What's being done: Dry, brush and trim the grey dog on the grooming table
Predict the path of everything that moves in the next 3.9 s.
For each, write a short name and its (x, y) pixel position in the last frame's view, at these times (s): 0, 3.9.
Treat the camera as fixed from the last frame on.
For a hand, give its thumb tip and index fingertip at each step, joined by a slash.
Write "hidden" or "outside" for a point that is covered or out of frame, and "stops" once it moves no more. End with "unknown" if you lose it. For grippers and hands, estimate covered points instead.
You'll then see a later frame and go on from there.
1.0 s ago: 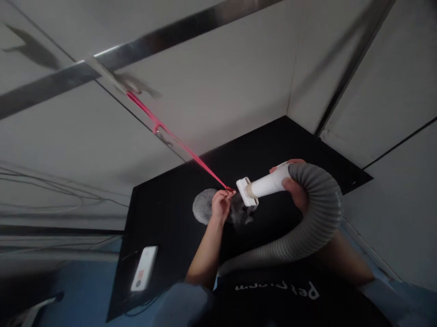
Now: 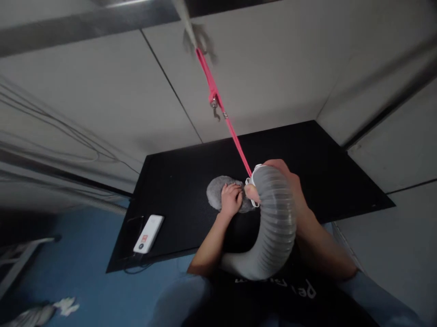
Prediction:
grey dryer hose with white brush nozzle: (268, 184) (283, 196)
right hand: (255, 184)/(257, 170) (299, 196)/(294, 192)

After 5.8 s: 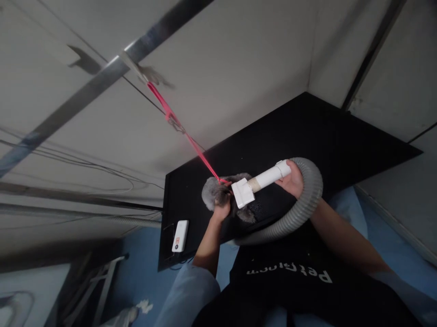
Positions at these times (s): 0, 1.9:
right hand: (285, 162)/(282, 163) (299, 170)/(295, 167)

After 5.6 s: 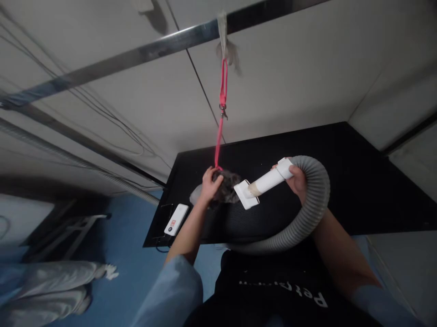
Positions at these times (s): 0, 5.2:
grey dryer hose with white brush nozzle: (277, 175) (365, 194)
small grey dog: (220, 188) (259, 182)
left hand: (225, 180)/(224, 175) (282, 194)/(284, 182)
right hand: (288, 167)/(286, 160) (371, 196)/(376, 181)

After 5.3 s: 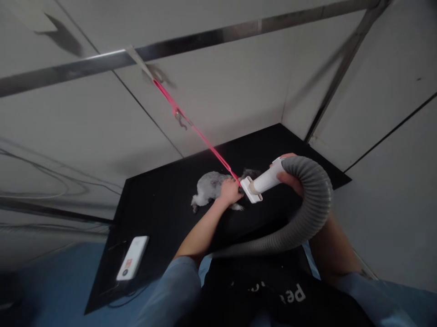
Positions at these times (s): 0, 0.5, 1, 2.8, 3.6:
grey dryer hose with white brush nozzle: (274, 174) (285, 203) (274, 184) (229, 157) (242, 199)
small grey dog: (220, 187) (228, 184) (229, 184) (213, 199) (222, 189)
left hand: (242, 193)/(242, 181) (247, 181)/(242, 178) (237, 177)/(235, 171) (203, 187)/(208, 195) (208, 198)/(215, 196)
right hand: (280, 175)/(282, 163) (280, 217)/(290, 198) (272, 192)/(279, 177) (222, 161)/(225, 157) (248, 215)/(244, 194)

